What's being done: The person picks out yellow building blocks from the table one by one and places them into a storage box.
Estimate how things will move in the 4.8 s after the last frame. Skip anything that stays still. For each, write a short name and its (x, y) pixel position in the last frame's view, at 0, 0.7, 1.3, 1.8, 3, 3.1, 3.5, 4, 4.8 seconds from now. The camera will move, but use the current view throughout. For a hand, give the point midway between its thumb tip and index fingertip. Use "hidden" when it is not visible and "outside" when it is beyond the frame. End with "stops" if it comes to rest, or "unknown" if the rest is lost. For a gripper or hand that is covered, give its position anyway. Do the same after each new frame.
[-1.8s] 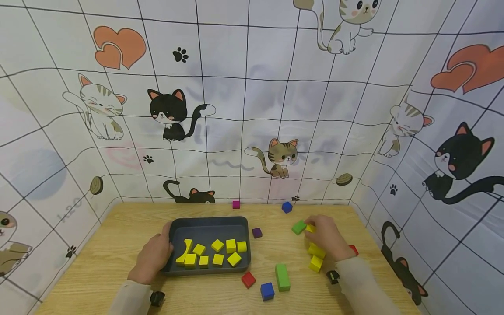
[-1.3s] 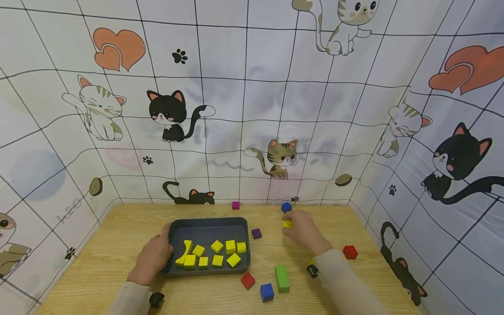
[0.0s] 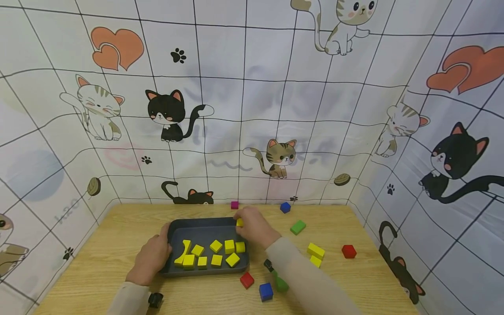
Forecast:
right hand: (237, 225) (234, 229) (234, 232) (239, 230) (299, 239) (303, 240) (310, 246) (315, 247) (311, 245)

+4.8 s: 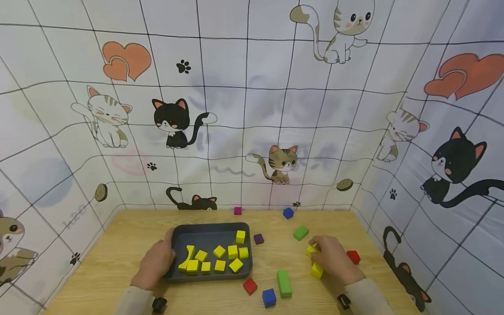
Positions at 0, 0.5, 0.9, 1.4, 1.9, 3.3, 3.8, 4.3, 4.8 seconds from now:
yellow rectangular block: (313, 251) (308, 249) (299, 243) (280, 234) (258, 226) (222, 236) stops
right hand: (314, 250) (309, 246) (300, 243) (282, 236) (260, 227) (223, 236) (224, 235) (231, 237) (250, 243)

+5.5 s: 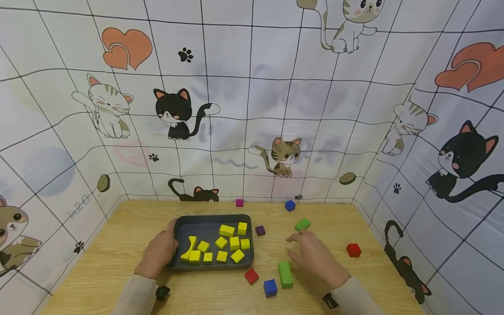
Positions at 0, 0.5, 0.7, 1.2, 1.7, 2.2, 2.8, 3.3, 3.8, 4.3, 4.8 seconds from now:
yellow cube: (318, 259) (318, 259) (315, 258) (311, 259) (308, 258) (305, 258) (290, 247) (262, 233) (234, 226) (213, 226) (209, 231)
right hand: (291, 249) (306, 259) (310, 260) (309, 262) (306, 262) (305, 260) (289, 248) (260, 237) (233, 231) (213, 230) (210, 232)

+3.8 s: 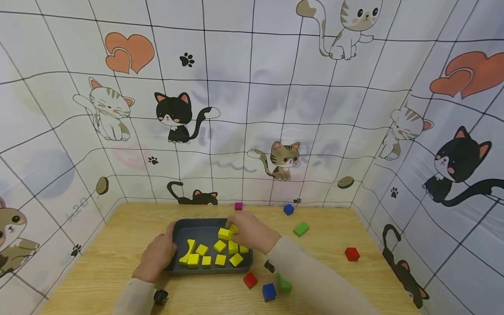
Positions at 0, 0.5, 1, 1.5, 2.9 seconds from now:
yellow cube: (233, 229) (212, 229) (208, 234) stops
right hand: (232, 234) (212, 233) (209, 235) (213, 233) (278, 231)

